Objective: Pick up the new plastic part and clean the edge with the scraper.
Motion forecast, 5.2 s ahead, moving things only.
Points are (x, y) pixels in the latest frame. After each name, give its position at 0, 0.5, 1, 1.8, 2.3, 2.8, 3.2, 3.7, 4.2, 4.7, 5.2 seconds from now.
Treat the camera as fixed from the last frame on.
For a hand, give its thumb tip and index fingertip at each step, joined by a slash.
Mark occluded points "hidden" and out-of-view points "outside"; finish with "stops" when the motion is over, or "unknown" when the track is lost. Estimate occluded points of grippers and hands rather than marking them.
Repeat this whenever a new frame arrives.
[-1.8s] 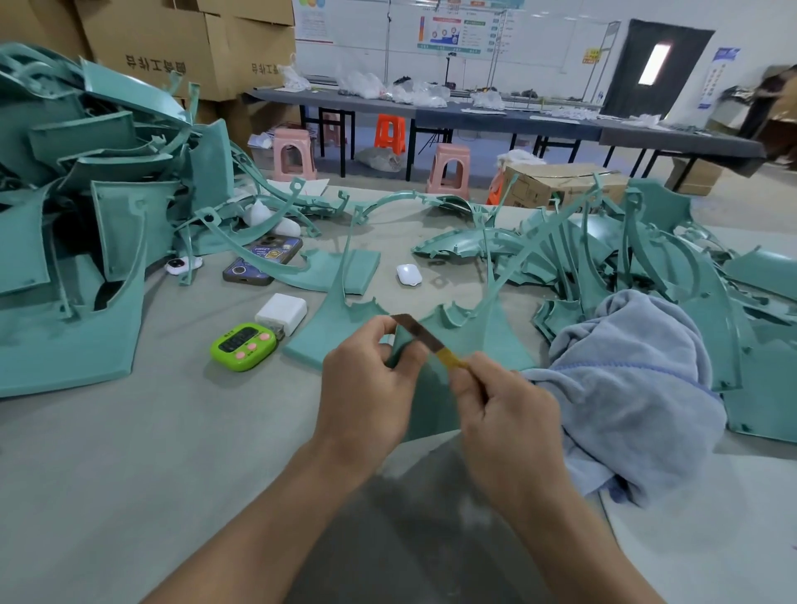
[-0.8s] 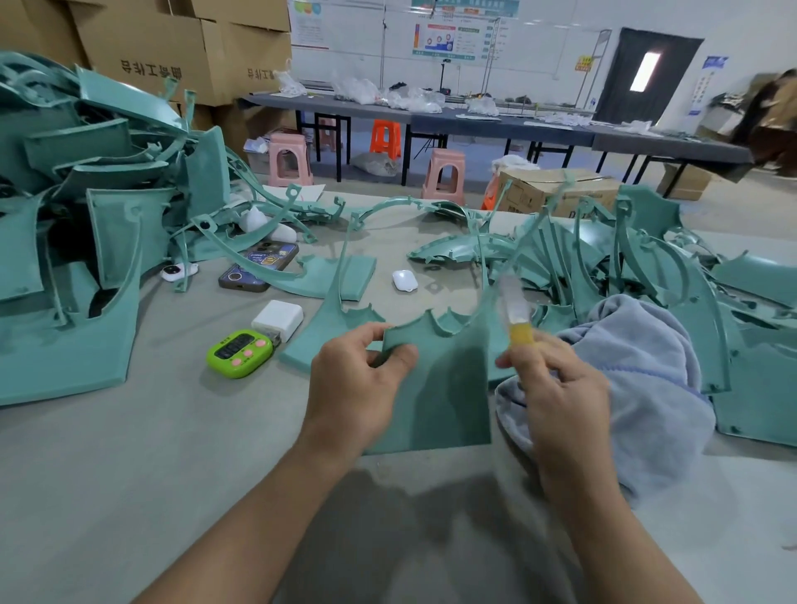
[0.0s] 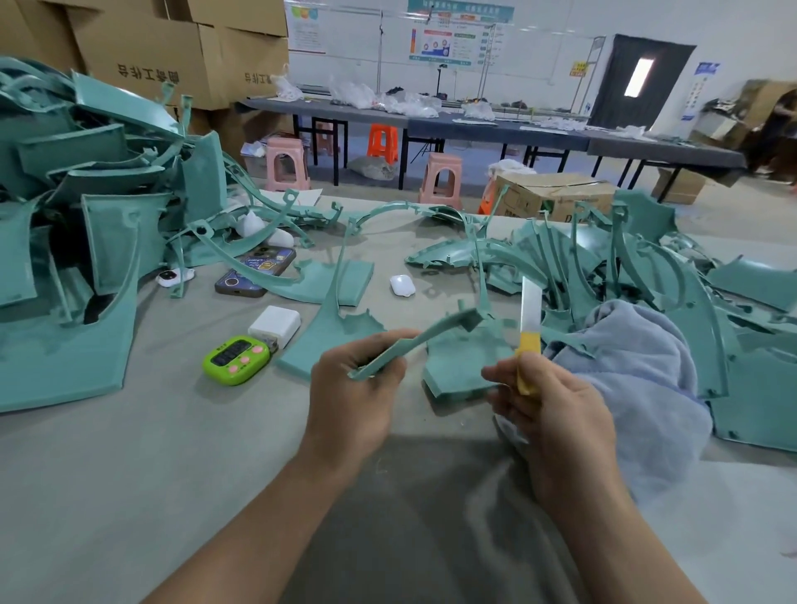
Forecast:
teal plastic part with curved arm: (421, 340) (414, 346) (409, 349) (420, 348) (422, 349) (423, 351) (399, 334) (422, 324) (395, 330) (258, 199) (485, 341)
yellow-handled scraper: (529, 336) (503, 344) (463, 363) (470, 352) (481, 339) (441, 367) (482, 355) (458, 360) (446, 383) (489, 369) (629, 315)
left hand: (402, 357)/(425, 339) (400, 357)/(417, 327) (401, 355)/(421, 334) (395, 372)/(396, 380) (396, 375)/(406, 386) (396, 376)/(403, 393) (400, 374)/(404, 338) (418, 341)/(419, 318) (402, 372)/(399, 339) (261, 251)/(261, 242) (418, 343)/(449, 314)
right hand: (512, 357)/(489, 369) (511, 366)/(519, 407) (473, 384)/(485, 416) (479, 368)/(491, 404) (487, 359)/(491, 393) (454, 378)/(464, 413) (487, 370)/(477, 377) (471, 374)/(465, 388) (450, 397)/(422, 412) (491, 383)/(470, 393) (613, 332)/(602, 355)

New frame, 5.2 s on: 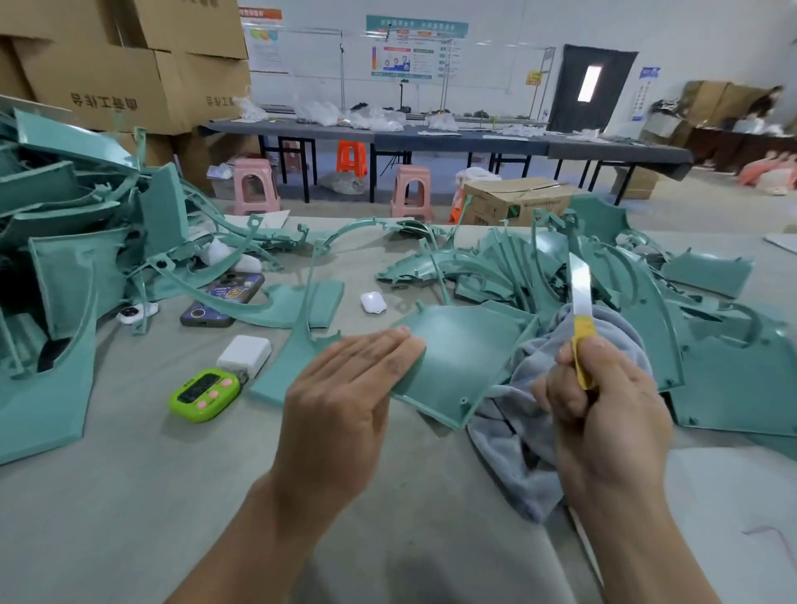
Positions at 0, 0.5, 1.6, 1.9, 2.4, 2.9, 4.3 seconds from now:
teal plastic part with curved arm: (451, 359) (465, 355) (473, 363) (469, 360) (465, 355) (475, 361) (468, 360)
yellow-handled scraper: (583, 323) (563, 335) (580, 351) (577, 354) (564, 355) (583, 349) (554, 351)
left hand: (385, 366)/(414, 335) (392, 358)/(419, 329) (405, 366)/(432, 340) (399, 363)/(429, 338) (403, 359)/(427, 333) (413, 361)/(435, 338) (416, 361)/(432, 338)
right hand: (571, 339)/(560, 363) (560, 355)/(559, 388) (574, 365)/(575, 397) (566, 366)/(569, 397) (557, 372)/(561, 401) (568, 366)/(568, 396) (538, 371)/(541, 404)

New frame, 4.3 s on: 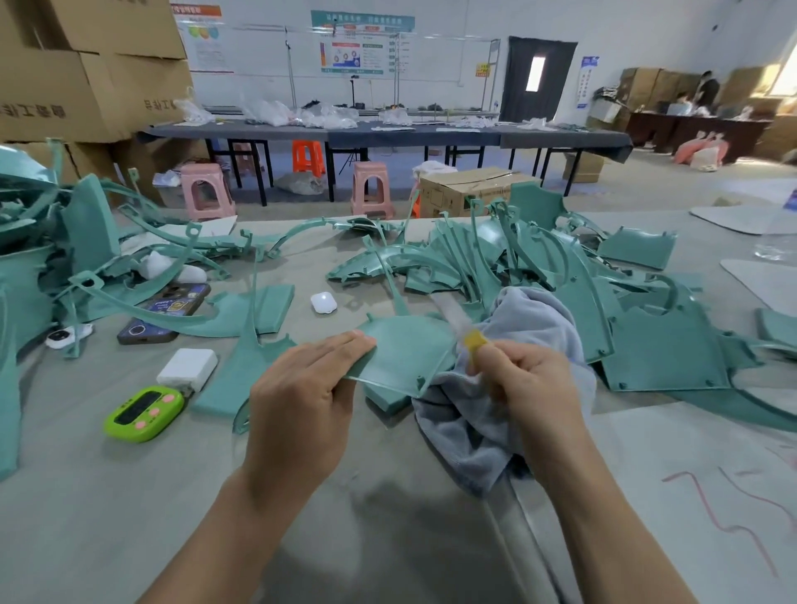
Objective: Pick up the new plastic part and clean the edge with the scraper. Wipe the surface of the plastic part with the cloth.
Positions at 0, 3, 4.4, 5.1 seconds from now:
teal plastic part with curved arm: (401, 352) (204, 367) (361, 365) hidden
yellow-handled scraper: (472, 336) (398, 507) (398, 507) hidden
grey-blue cloth: (496, 392) (280, 429) (455, 474) hidden
left hand: (349, 358)/(365, 334) (198, 400)/(246, 372) (334, 379)/(349, 336) unknown
right hand: (470, 356)/(476, 387) (278, 377)/(257, 375) (515, 367)/(517, 381) unknown

